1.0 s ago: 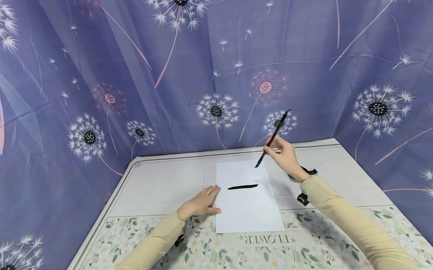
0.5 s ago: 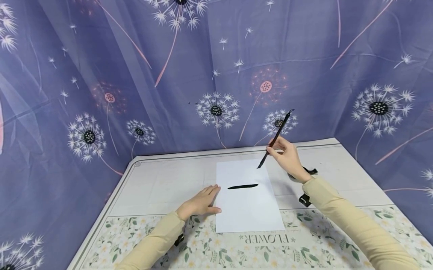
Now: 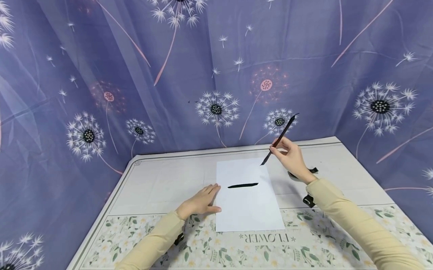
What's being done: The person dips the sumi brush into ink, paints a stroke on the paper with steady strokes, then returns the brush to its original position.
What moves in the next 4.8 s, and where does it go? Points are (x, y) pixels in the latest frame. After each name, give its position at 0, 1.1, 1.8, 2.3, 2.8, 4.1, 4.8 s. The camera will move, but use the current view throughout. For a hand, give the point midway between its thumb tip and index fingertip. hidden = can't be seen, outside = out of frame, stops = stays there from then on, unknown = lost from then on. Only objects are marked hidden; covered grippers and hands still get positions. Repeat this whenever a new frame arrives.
black sumi brush: (278, 140) (279, 147) (281, 150) (282, 157) (283, 162) (289, 168) (294, 170)
right hand: (274, 147) (276, 151) (280, 154) (283, 157) (284, 158) (289, 164) (295, 166)

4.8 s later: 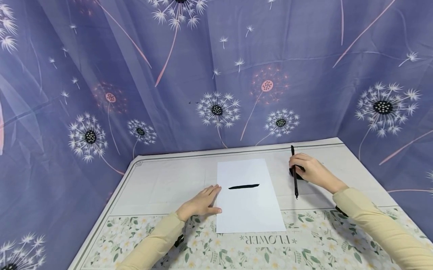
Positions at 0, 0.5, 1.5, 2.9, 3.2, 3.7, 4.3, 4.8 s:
black sumi brush: (295, 172) (297, 173) (306, 176) (317, 185) (320, 187) (324, 193) stops
right hand: (296, 167) (299, 169) (308, 172) (318, 181) (320, 183) (319, 186) stops

